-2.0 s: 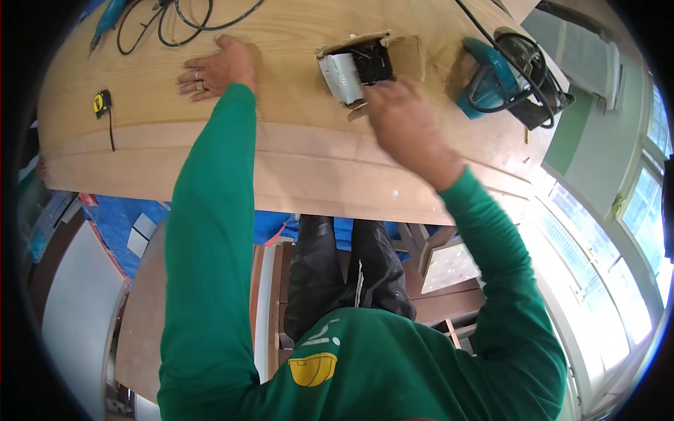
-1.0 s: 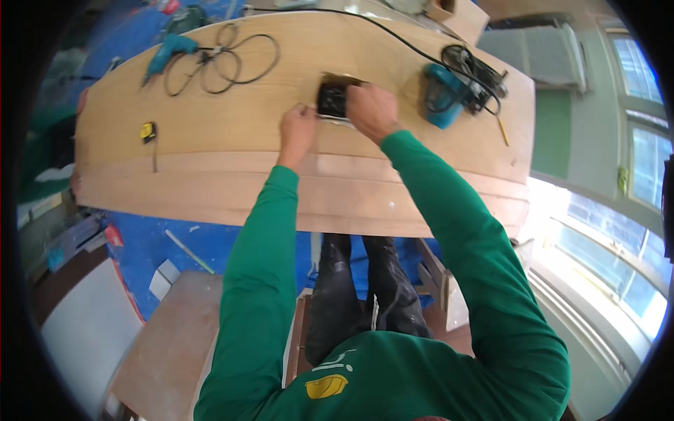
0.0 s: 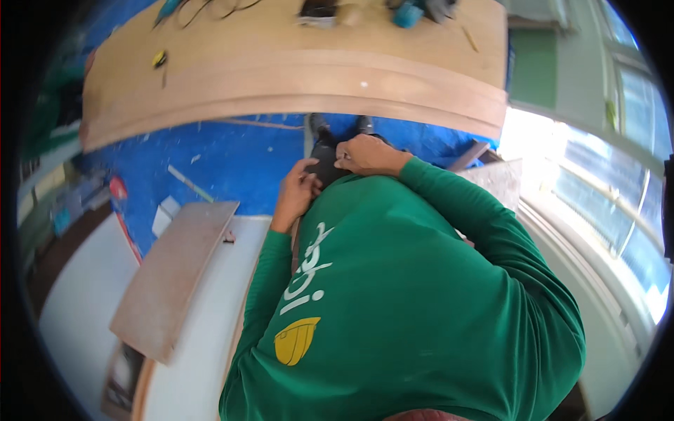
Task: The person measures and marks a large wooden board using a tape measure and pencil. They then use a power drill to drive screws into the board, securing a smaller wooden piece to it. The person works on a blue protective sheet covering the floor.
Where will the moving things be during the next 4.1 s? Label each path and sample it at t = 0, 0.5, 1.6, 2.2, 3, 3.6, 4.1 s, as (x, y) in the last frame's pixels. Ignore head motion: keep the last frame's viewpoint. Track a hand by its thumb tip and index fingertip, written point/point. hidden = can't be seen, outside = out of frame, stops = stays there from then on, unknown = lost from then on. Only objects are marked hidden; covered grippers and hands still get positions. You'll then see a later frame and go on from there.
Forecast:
long plywood strip: (311, 80) (311, 80) (354, 82) (363, 85) (360, 83) (310, 94) (274, 101)
black screw: (381, 149) (426, 158) hidden hidden hidden (485, 134) (342, 35)
left hand: (313, 175)/(321, 169) (326, 130)/(324, 129) (408, 100)/(405, 73) (401, 99)/(399, 70) (405, 102)/(401, 72) (370, 102)/(368, 98) (251, 104)/(250, 100)
right hand: (339, 166)/(343, 159) (420, 162)/(421, 166) (494, 135)/(491, 128) (489, 135)/(486, 124) (490, 128)/(488, 125) (483, 130)/(482, 127) (331, 36)/(334, 34)

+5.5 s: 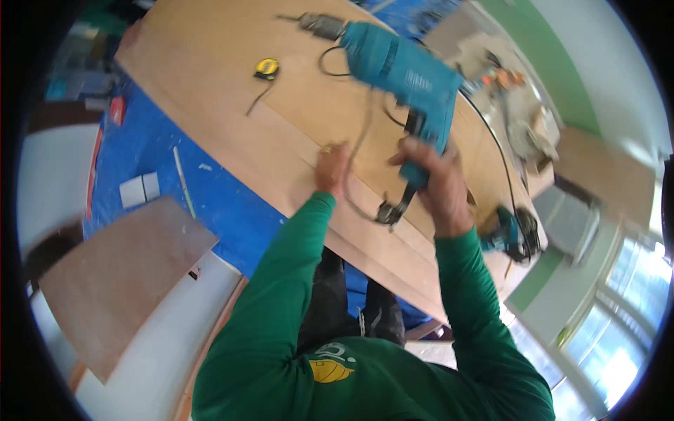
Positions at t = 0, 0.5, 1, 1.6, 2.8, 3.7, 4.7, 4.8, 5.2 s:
teal corded power drill: (398, 69) (450, 359) (465, 380) (461, 384) (496, 361) (487, 339) stops
black screw: hidden (366, 272) (453, 313) (465, 311) (488, 310) hidden hidden hidden hidden
left hand: (345, 156)/(344, 145) (376, 265)/(380, 262) (454, 309)/(454, 310) (470, 310)/(468, 307) (489, 313)/(488, 313) (437, 183)/(433, 180) (429, 179)/(428, 178) (433, 178)/(432, 177) (471, 224)/(469, 217)
right hand: (411, 142)/(407, 129) (441, 374)/(445, 356) (451, 392)/(460, 378) (443, 393)/(460, 380) (489, 372)/(486, 360) (480, 359)/(477, 350) (477, 360)/(473, 353) (478, 360)/(474, 353) (480, 360)/(478, 349)

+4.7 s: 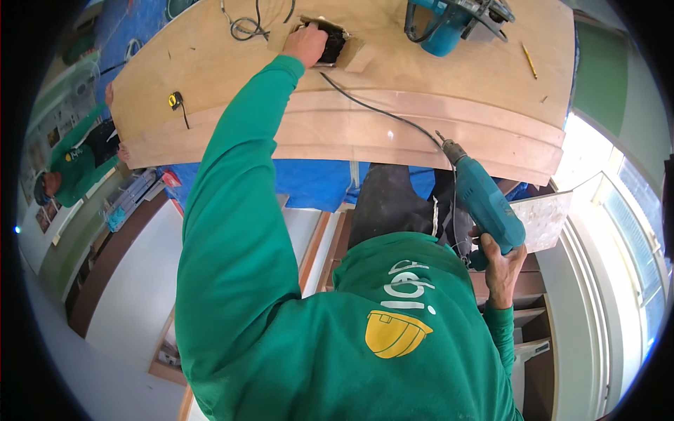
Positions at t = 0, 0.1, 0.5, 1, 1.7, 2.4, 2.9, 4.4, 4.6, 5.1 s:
teal corded power drill: (487, 202) (488, 202) (487, 197) (507, 213) (549, 227) (544, 228) (544, 227) (545, 229) (546, 223) (548, 215)
black screw: hidden hidden hidden (415, 109) (501, 143) (504, 145) (512, 151) (516, 157) (522, 157) (521, 154)
left hand: (318, 42)/(321, 40) (316, 39)/(319, 37) (332, 51)/(336, 45) (407, 100)/(414, 97) (498, 134)/(501, 137) (509, 145)/(508, 148) (517, 154)/(516, 160) (517, 156)/(517, 164) (521, 154)/(524, 163) (519, 153)/(522, 161)
right hand: (486, 235)/(489, 220) (486, 234)/(490, 219) (488, 233)/(491, 213) (507, 253)/(505, 227) (547, 255)/(544, 234) (537, 250)/(546, 232) (535, 248)/(547, 230) (529, 252)/(553, 231) (533, 243)/(554, 222) (539, 234)/(557, 212)

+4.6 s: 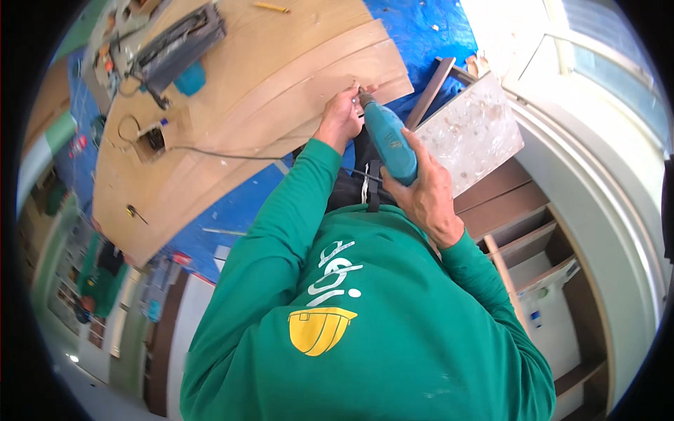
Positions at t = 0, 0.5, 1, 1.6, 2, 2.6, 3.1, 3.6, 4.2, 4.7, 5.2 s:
teal corded power drill: (390, 141) (372, 132) (365, 122) (376, 121) (376, 121) (376, 120) (376, 119) (378, 118) (375, 115) (372, 112) (373, 100)
black screw: (357, 84) (350, 84) (348, 81) (333, 82) (333, 82) (333, 82) (333, 82) (333, 82) (333, 82) (333, 82) hidden
left hand: (356, 82)/(369, 86) (352, 82)/(360, 87) (348, 76)/(355, 83) (365, 90)/(377, 97) (362, 87)/(379, 95) (363, 88)/(375, 95) (365, 88)/(376, 97) (361, 85)/(378, 95) (361, 86)/(373, 94) (357, 83)/(372, 92) (364, 73)/(381, 82)
right hand: (386, 176)/(406, 131) (375, 163)/(385, 119) (368, 152)/(378, 108) (363, 150)/(377, 107) (363, 148)/(376, 105) (360, 148)/(374, 107) (361, 144)/(374, 101) (363, 145)/(375, 103) (363, 141)/(375, 103) (361, 137)/(372, 100) (365, 128)/(376, 94)

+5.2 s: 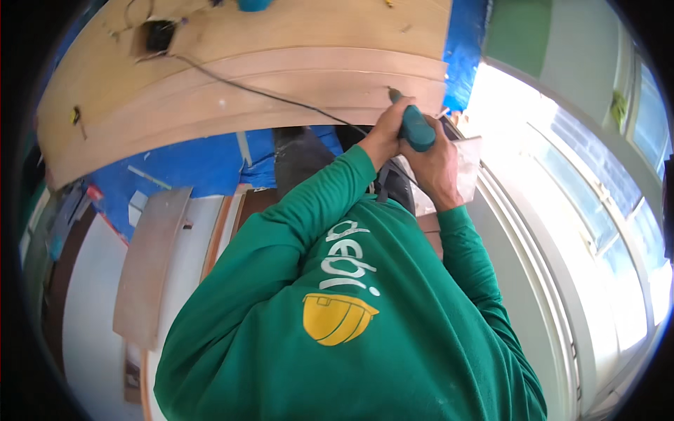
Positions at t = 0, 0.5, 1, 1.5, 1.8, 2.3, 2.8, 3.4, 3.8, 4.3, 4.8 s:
teal corded power drill: (415, 124) (414, 126) (277, 184) (267, 168) (278, 149) (237, 130) (40, 212) (63, 248) (52, 238) (51, 227) (47, 224)
black screw: hidden hidden hidden hidden hidden (122, 74) (83, 152) (68, 210) (65, 235) (58, 214) (51, 205)
left hand: (416, 98)/(421, 112) (248, 125)/(260, 123) (185, 118)/(191, 123) (159, 33)/(162, 30) (170, 32)/(173, 33) (117, 87)/(121, 84) (135, 195)/(140, 188) (82, 246)/(83, 243) (65, 240)/(67, 238) (56, 215)/(58, 214) (49, 206)/(50, 203)
right hand: (406, 144)/(424, 122) (413, 151)/(433, 121) (301, 216)/(284, 180) (289, 199)/(272, 159) (299, 184)/(284, 137) (258, 161)/(242, 115) unknown

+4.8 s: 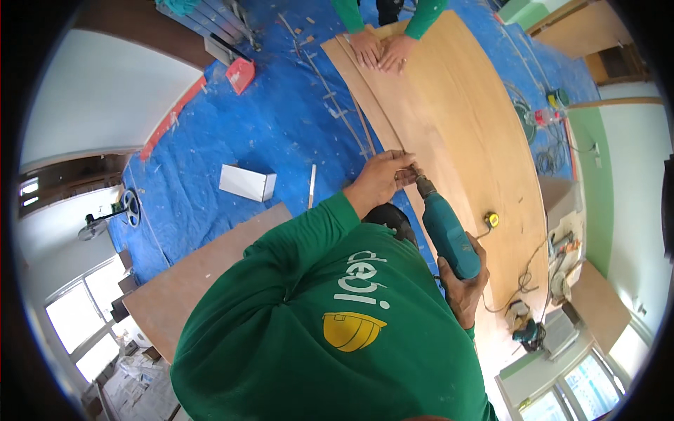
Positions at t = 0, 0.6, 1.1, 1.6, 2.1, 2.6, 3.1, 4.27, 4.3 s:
teal corded power drill: (449, 234) (413, 144) (380, 78) (386, 88) (409, 94) (409, 94) (406, 91) (415, 101) (415, 101)
black screw: (412, 163) (379, 113) (375, 104) (372, 97) (399, 106) (388, 77) (384, 76) (389, 72) (389, 72)
left hand: (410, 156)/(411, 157) (377, 111)/(379, 113) (362, 78)/(366, 81) (371, 98)/(376, 100) (401, 106)/(403, 109) (355, 85)/(351, 91) (347, 58)/(348, 59) (407, 92)/(416, 106) (409, 92)/(418, 107)
right hand: (440, 262)/(464, 238) (409, 166)/(430, 142) (374, 88)/(395, 72) (379, 99)/(401, 84) (402, 102)/(422, 93) stops

